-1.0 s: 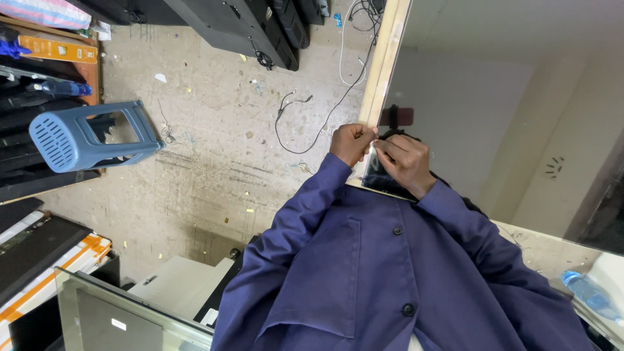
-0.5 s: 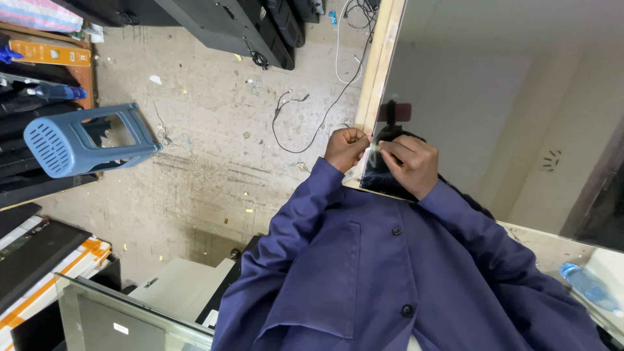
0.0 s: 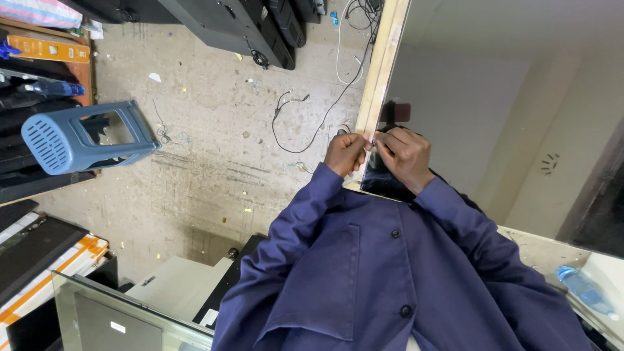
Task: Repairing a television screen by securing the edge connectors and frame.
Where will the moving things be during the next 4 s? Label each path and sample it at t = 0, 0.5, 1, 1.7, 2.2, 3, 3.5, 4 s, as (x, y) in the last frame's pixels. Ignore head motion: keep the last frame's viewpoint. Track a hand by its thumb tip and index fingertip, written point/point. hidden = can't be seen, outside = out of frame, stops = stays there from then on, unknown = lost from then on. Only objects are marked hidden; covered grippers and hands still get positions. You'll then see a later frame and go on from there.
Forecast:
small strip of black tape: (371, 144) (374, 141) (376, 139) (377, 129) (379, 132) (382, 142) (381, 161) (364, 201)
left hand: (368, 141)/(370, 150) (373, 132)/(374, 137) (372, 139)/(372, 146) (373, 128)/(373, 133) (375, 138)/(375, 144) (378, 145)/(389, 129) (367, 166)/(373, 162) (359, 207)/(362, 199)
right hand: (376, 135)/(378, 138) (378, 138)/(378, 138) (380, 126)/(379, 126) (383, 123)/(383, 121) (385, 121)/(382, 119) (389, 135)/(385, 133) (383, 170)/(380, 188) (360, 200)/(363, 201)

